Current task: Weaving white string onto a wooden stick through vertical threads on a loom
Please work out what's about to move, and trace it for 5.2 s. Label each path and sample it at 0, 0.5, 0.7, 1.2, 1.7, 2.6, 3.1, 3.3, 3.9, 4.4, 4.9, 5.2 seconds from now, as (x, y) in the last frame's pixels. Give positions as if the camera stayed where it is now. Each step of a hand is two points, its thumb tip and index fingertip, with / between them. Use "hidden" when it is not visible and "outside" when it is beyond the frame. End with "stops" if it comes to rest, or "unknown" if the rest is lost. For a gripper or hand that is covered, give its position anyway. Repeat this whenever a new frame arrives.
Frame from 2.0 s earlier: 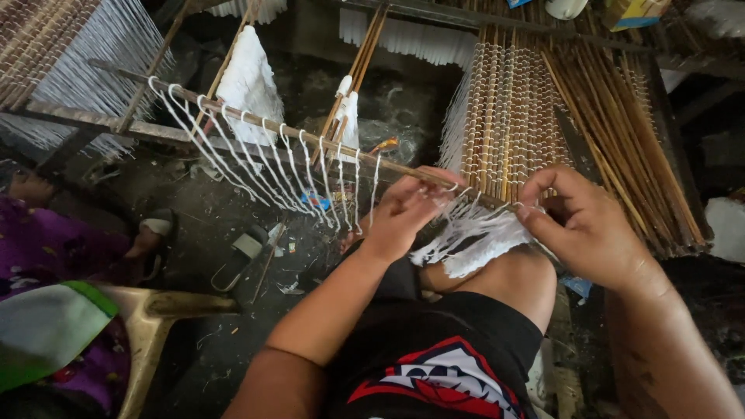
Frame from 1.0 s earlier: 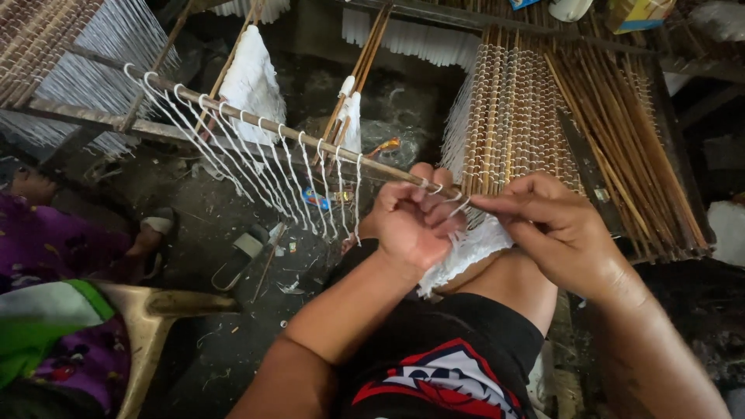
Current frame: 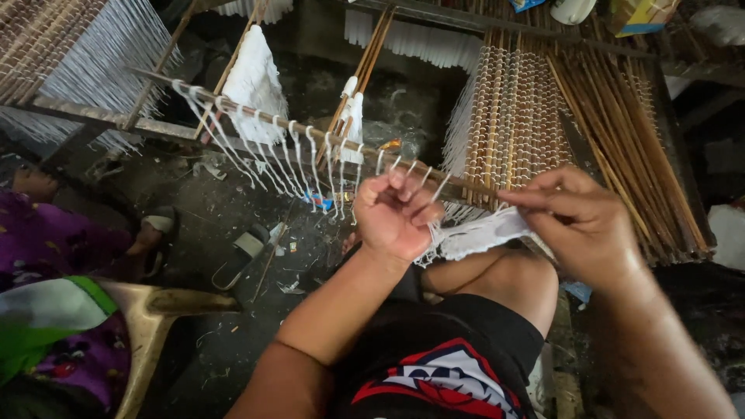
wooden stick with hanging white strings: (332, 139) (359, 101) (353, 102) (320, 145) (299, 143) (315, 136) (304, 135) (310, 138) (327, 128) (328, 129) (326, 138) (323, 142)
bundle of white strings: (487, 232) (523, 212) (521, 208) (488, 237) (475, 228) (486, 232) (488, 243) (484, 237) (487, 246) stops
left hand: (396, 178)/(393, 189) (388, 222)/(383, 233) (407, 245)/(396, 252) (469, 192)/(488, 193) (433, 185)/(453, 183) (485, 213)/(487, 207) (514, 227)/(482, 238) (476, 201)/(484, 202) (499, 229)/(493, 225) (485, 217)/(492, 210) (490, 228)/(495, 215) (486, 226)/(485, 216)
right hand: (522, 212)/(511, 191) (570, 166)/(556, 145) (560, 172)/(547, 153) (514, 209)/(508, 197) (533, 209)/(509, 199) (540, 209)/(516, 198) (550, 216)/(514, 199) (551, 217)/(526, 233) (550, 218)/(519, 202) (559, 220)/(529, 225) (558, 222)/(534, 247) (557, 224)/(533, 245)

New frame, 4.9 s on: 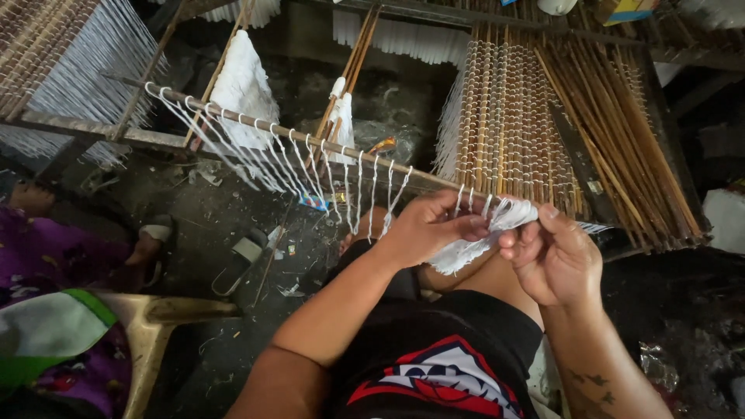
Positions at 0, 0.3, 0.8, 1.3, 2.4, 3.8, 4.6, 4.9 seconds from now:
wooden stick with hanging white strings: (312, 141) (309, 144) (298, 144) (302, 132) (305, 126) (311, 110) (316, 116) (320, 119)
left hand: (479, 223)/(484, 211) (475, 222)/(475, 212) (472, 225)/(477, 234) (472, 211)/(470, 235) (462, 209)/(460, 202) (437, 192)/(439, 205) (485, 202)/(447, 195) (421, 177)/(428, 193)

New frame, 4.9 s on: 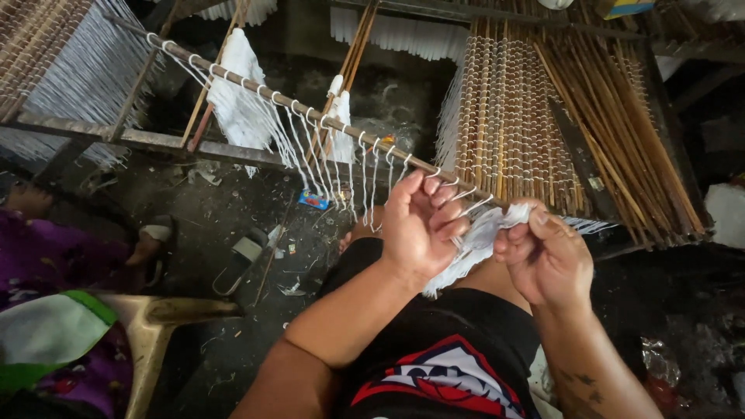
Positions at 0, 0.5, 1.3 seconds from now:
wooden stick with hanging white strings: (317, 116) (324, 115) (471, 10)
bundle of white strings: (477, 241) (488, 228) (618, 171)
left hand: (420, 174)/(427, 191) (416, 181)/(425, 192) (440, 220)/(437, 234)
right hand: (538, 215)/(521, 224) (544, 216)/(525, 227) (728, 132)/(717, 139)

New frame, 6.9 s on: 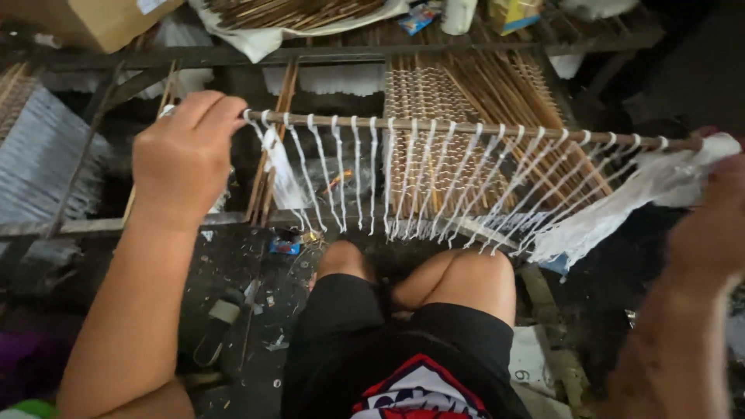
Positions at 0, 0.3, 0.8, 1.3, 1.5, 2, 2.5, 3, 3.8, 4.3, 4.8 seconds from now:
wooden stick with hanging white strings: (448, 126) (448, 133) (348, 30) (305, 57) (323, 77) (351, 127) (380, 133) (384, 135) (388, 136) hidden hidden
bundle of white strings: (634, 196) (628, 211) (562, 271) (496, 281) stops
left hand: (238, 109)/(238, 112) (230, 122)/(234, 114) (233, 95)/(227, 96) (282, 122)/(267, 122) (295, 163)/(287, 161) (327, 194)/(321, 194) (383, 202)/(372, 207) (382, 196)/(378, 182) (372, 185)/(379, 174) (556, 222)/(560, 215) (566, 218)/(570, 206)
right hand: (718, 157)/(699, 138) (706, 156)/outside (516, 253)/(524, 240) (454, 282)/(455, 277) (449, 281)/(454, 278) (450, 281)/(455, 277) (451, 283)/(451, 272) (451, 284)/(450, 271) (449, 283)/(449, 270) (451, 296)/(458, 296) (450, 292)/(454, 290)

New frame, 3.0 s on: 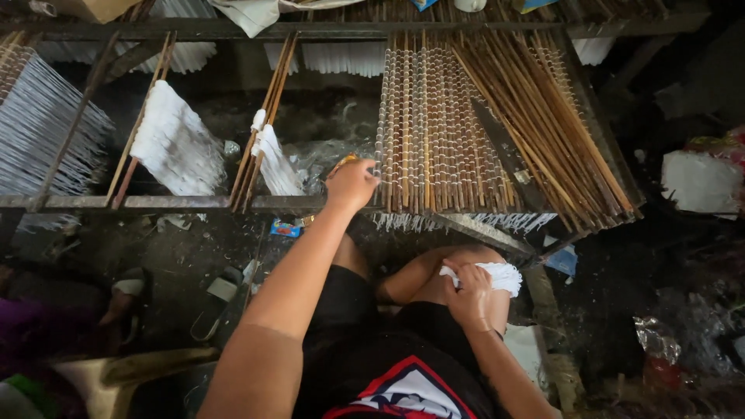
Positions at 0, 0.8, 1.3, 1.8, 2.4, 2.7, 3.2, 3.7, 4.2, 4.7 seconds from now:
bundle of white strings: (491, 276) (491, 275) (495, 276) (495, 277) (497, 274) (532, 262) (515, 268) (511, 271) (513, 267) (489, 260)
bare pointed wooden stick: hidden hidden hidden hidden (370, 26) (322, 170) (315, 215) (316, 214) (337, 223) (343, 222)
left hand: (378, 180)/(377, 166) (369, 169)/(376, 158) (559, 218)/(565, 210) (571, 214)/(578, 201) outside (145, 149)/(144, 141) (150, 197)/(148, 191) (155, 199)/(152, 191) (172, 209)/(177, 206) (180, 206)/(177, 198)
right hand: (446, 275)/(445, 261) (444, 274)/(444, 261) (445, 288)/(452, 288) (444, 283)/(448, 282) (470, 270)/(473, 262) (553, 243)/(580, 232) (553, 238)/(582, 224) (549, 241)/(580, 228) (560, 240)/(583, 227) (564, 241)/(567, 222)

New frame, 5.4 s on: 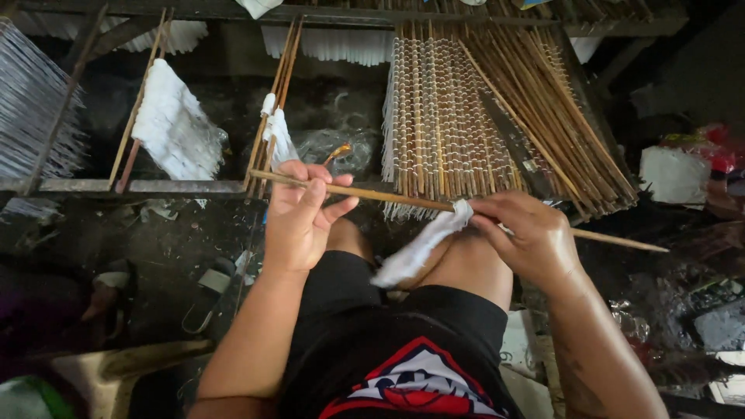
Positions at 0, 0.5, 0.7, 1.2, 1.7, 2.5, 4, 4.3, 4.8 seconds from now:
bundle of white strings: (421, 246) (433, 244) (421, 256) (421, 232) (411, 228) (431, 237) (431, 237) (429, 243) (431, 244)
bare pointed wooden stick: (448, 207) (436, 209) (432, 209) (435, 208) (427, 203) (421, 199) (436, 203) (431, 208) (431, 209)
left hand: (316, 183)/(303, 179) (353, 192)/(329, 174) (398, 208)/(390, 190) (375, 196)/(381, 181) (347, 187)/(346, 180) (429, 227)/(432, 215) (421, 221)/(430, 210) (422, 223)/(425, 216) (432, 231)/(425, 226)
right hand: (472, 217)/(471, 207) (443, 218)/(441, 203) (449, 223)/(447, 207) (444, 216)/(437, 202) (444, 215)/(430, 202) (440, 214)/(429, 195) (448, 214)/(438, 191) (438, 221)/(436, 209) (441, 224)/(441, 215)

